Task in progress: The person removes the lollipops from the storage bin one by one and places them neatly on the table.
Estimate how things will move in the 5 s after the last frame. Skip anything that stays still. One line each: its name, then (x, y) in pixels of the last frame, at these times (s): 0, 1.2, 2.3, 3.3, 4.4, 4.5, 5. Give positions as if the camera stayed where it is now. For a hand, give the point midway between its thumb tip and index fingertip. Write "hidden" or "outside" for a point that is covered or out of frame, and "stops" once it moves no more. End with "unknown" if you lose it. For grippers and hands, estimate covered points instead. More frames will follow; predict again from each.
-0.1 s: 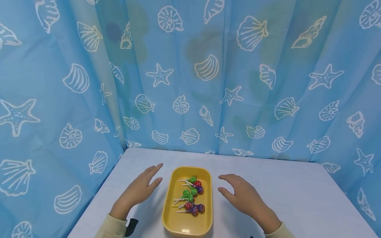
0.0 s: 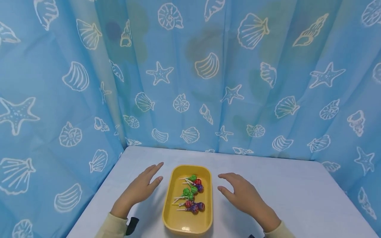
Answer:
left hand: (168, 169) (172, 172) (176, 177) (177, 179) stops
right hand: (220, 179) (212, 184) (203, 195) (197, 204) (198, 205) (198, 205) (197, 201)

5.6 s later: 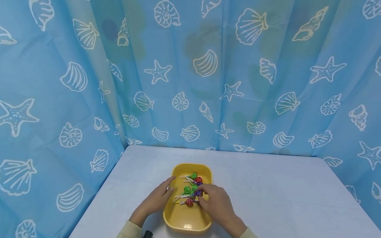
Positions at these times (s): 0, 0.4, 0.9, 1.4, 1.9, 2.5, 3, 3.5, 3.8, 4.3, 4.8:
purple lollipop: (198, 194) (201, 190) (204, 188) (211, 186) (222, 182) (231, 184) (235, 184) stops
right hand: (201, 191) (204, 188) (206, 185) (213, 181) (224, 179) (233, 180) (237, 182) (237, 183) (237, 184) (238, 182) (235, 180)

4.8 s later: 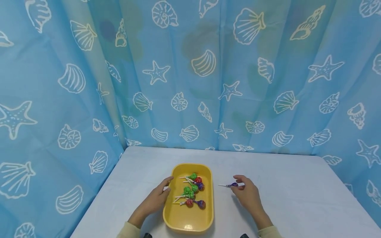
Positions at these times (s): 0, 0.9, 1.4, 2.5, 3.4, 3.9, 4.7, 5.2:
purple lollipop: (201, 204) (201, 204) (201, 204) (201, 204) (199, 203) (198, 199) (201, 189) (205, 187)
right hand: (234, 180) (221, 179) (212, 182) (201, 198) (204, 199) (200, 199) (202, 187) (208, 183)

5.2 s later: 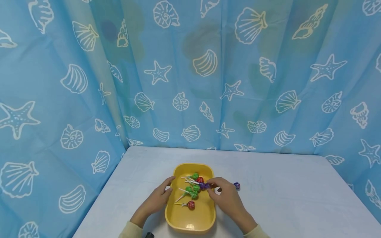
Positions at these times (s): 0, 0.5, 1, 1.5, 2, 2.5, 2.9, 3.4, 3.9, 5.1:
purple lollipop: (207, 186) (212, 186) (220, 183) (230, 182) (236, 186) (235, 191) (235, 190) (235, 191) (236, 191) (239, 193)
right hand: (209, 183) (215, 182) (222, 178) (233, 177) (240, 181) (242, 186) (238, 188) (237, 189) (237, 188) (234, 184)

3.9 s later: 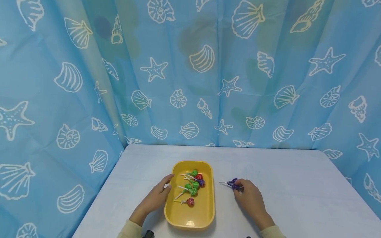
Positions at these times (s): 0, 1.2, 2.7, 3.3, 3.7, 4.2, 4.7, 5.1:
red lollipop: (190, 202) (190, 202) (190, 202) (190, 202) (190, 202) (190, 198) (193, 193) (196, 189)
right hand: (236, 185) (233, 181) (198, 191) (193, 199) (193, 199) (193, 198) (195, 192) (198, 187)

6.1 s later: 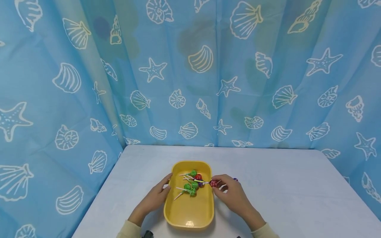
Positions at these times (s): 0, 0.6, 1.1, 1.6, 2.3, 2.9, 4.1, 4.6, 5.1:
red lollipop: (213, 183) (225, 184) (233, 187) (238, 192) (239, 196) (239, 196) hidden (239, 196) (239, 196)
right hand: (214, 182) (226, 181) (233, 184) (239, 189) (239, 193) (240, 191) (215, 180) (206, 180) (198, 184)

